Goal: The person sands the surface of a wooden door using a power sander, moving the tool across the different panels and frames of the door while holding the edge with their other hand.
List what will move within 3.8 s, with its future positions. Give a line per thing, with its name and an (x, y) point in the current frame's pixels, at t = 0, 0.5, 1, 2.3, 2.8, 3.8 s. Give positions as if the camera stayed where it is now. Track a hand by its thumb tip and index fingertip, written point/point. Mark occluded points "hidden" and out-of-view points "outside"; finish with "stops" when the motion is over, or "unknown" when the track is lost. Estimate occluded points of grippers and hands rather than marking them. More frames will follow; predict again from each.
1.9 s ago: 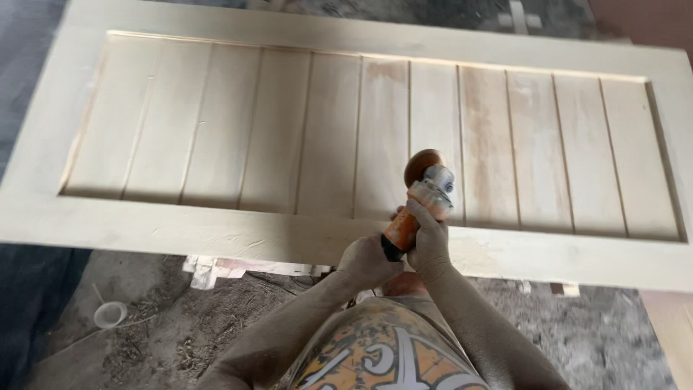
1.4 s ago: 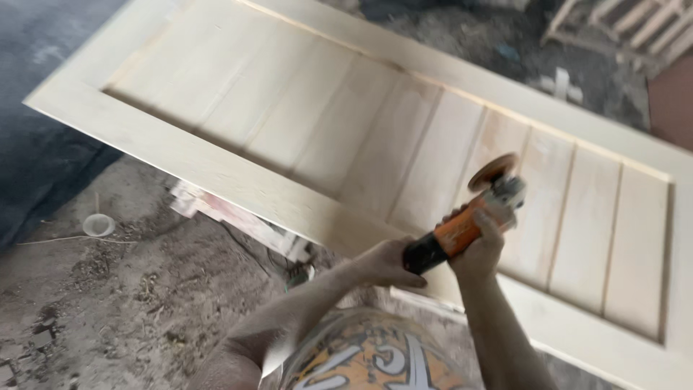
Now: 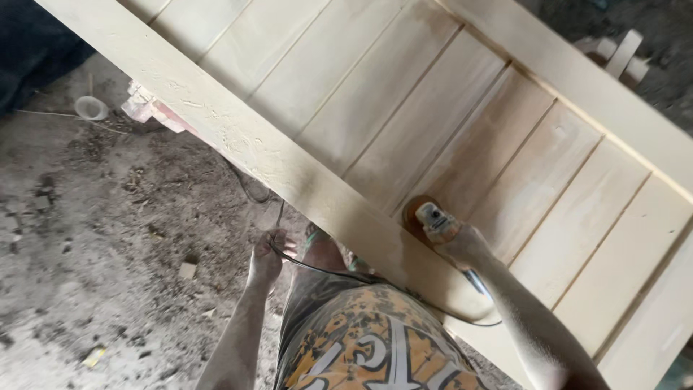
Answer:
orange corded power sander: (444, 234) (453, 212) (431, 239) (489, 263) (452, 276) (460, 284)
left hand: (283, 234)/(287, 232) (262, 231)/(281, 229) (276, 188)/(248, 190) (276, 214)/(261, 188) (275, 220)/(256, 196) (279, 217)/(260, 199)
right hand: (438, 245)/(445, 238) (459, 234)/(448, 227) (416, 242)/(429, 236) (475, 276)/(487, 278) (443, 286)/(461, 274) (453, 296)/(462, 286)

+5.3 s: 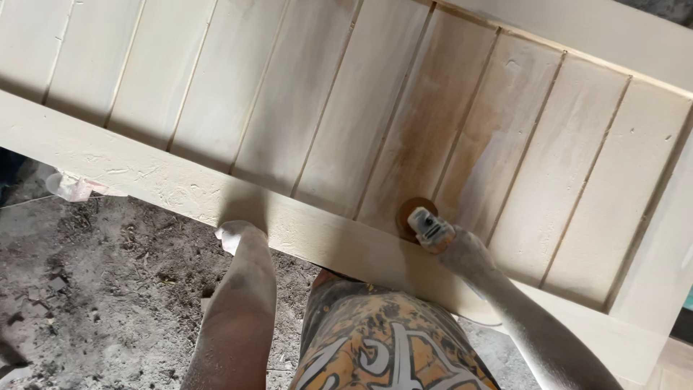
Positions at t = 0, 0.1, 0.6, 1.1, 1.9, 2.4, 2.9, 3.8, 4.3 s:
orange corded power sander: (437, 236) (444, 220) (488, 123) (445, 226) (524, 123) (449, 231) (490, 142) (460, 231) (510, 132)
left hand: (253, 246)/(229, 239) (254, 233)/(229, 239) (254, 236)/(232, 235) (253, 249)/(239, 241) (245, 231)/(231, 240) (254, 239)/(231, 242) (254, 249)/(225, 240) (248, 236)/(228, 242) (238, 230)/(228, 244)
right hand: (433, 249)/(445, 234) (431, 231)/(433, 218) (469, 135)/(477, 120) (459, 249)/(442, 234) (503, 118)/(513, 112) (448, 251)/(453, 234) (495, 167)/(477, 154) (453, 246)/(460, 242) (488, 129)/(499, 133)

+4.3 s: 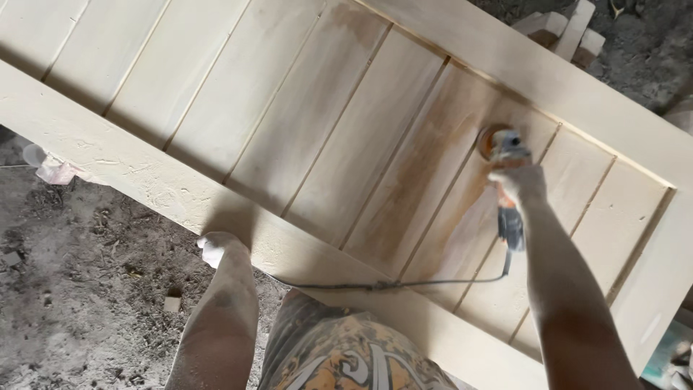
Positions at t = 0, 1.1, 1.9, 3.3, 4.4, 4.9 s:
orange corded power sander: (509, 177) (465, 271) (436, 295) (480, 189) (426, 244) (488, 149)
left hand: (224, 237)/(211, 251) (234, 257)/(221, 255) (238, 245)/(215, 249) (240, 242)/(209, 246) (234, 240)/(214, 248) (238, 258)/(209, 256)
right hand: (489, 171)/(498, 176) (449, 284)/(458, 275) (429, 309)/(441, 290) (480, 209)/(466, 199) (432, 257)/(425, 245) (465, 151)/(472, 141)

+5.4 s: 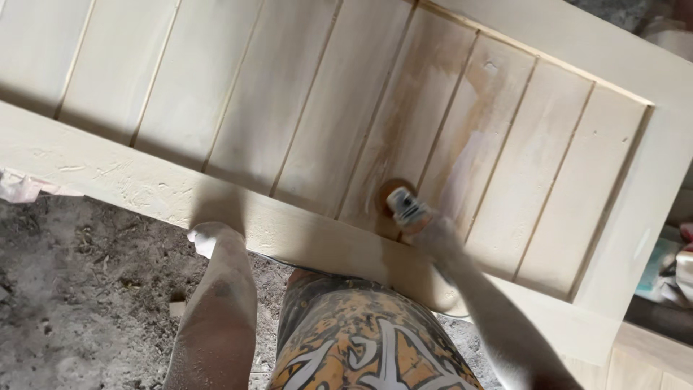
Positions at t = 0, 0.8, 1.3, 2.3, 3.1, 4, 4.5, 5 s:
orange corded power sander: (414, 219) (458, 124) (424, 191) (462, 94) (405, 187) (391, 202) (421, 161) (373, 203)
left hand: (227, 236)/(197, 240) (225, 234)/(199, 237) (224, 232)/(207, 239) (220, 230)/(210, 243) (223, 229)/(211, 240) stops
right hand: (415, 234)/(414, 226) (448, 137)/(446, 131) (428, 200)/(424, 194) (443, 102)/(446, 95) (400, 201)/(399, 190) (379, 214)/(385, 204) (399, 167)/(407, 168) (375, 209)/(375, 200)

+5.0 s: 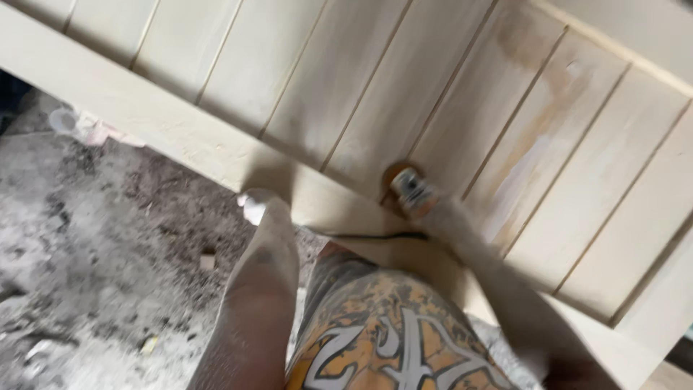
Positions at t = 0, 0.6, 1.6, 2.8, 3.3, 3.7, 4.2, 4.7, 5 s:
orange corded power sander: (419, 203) (490, 149) (448, 236) (557, 142) (491, 219) (544, 163) (557, 109) (546, 94) (576, 128)
left hand: (263, 197)/(250, 207) (265, 198)/(249, 207) (271, 196)/(254, 202) (266, 206)/(249, 215) (276, 217)/(269, 188) (282, 209)/(271, 179) (279, 214)/(269, 184) stops
right hand: (420, 209)/(421, 200) (475, 159)/(473, 150) (447, 249)/(453, 238) (544, 140)/(545, 135) (496, 238)/(483, 222) (520, 160)/(524, 156) (533, 100)/(544, 102) (520, 90)/(536, 88) (551, 119)/(560, 122)

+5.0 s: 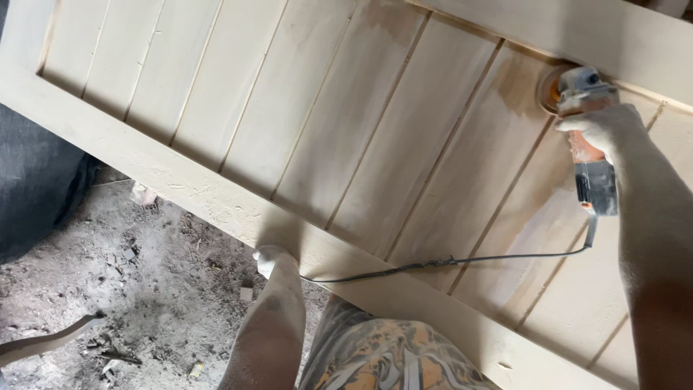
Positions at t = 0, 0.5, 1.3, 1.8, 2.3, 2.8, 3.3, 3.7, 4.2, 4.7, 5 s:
orange corded power sander: (586, 132) (503, 230) (573, 118) (494, 198) (546, 143) (535, 104) (542, 91) (585, 113) (546, 82) (571, 95) (552, 133)
left hand: (286, 251)/(279, 221) (288, 242)/(277, 209) (279, 246)/(262, 255) (279, 242)/(256, 248) (286, 255)/(256, 258) (278, 242)/(262, 255) (274, 242)/(264, 256) (273, 241)/(268, 255) (266, 245)/(272, 257) (281, 241)/(263, 254) (275, 238)/(264, 248)
right hand: (555, 127)/(568, 127) (492, 243)/(492, 235) (547, 112)/(559, 106) (499, 221)/(481, 210) (520, 143)/(528, 138) (509, 105)/(524, 97) (513, 94)/(534, 87) (556, 111)/(561, 101) (519, 88)/(527, 81) (541, 94)/(547, 89) (529, 137)/(532, 129)

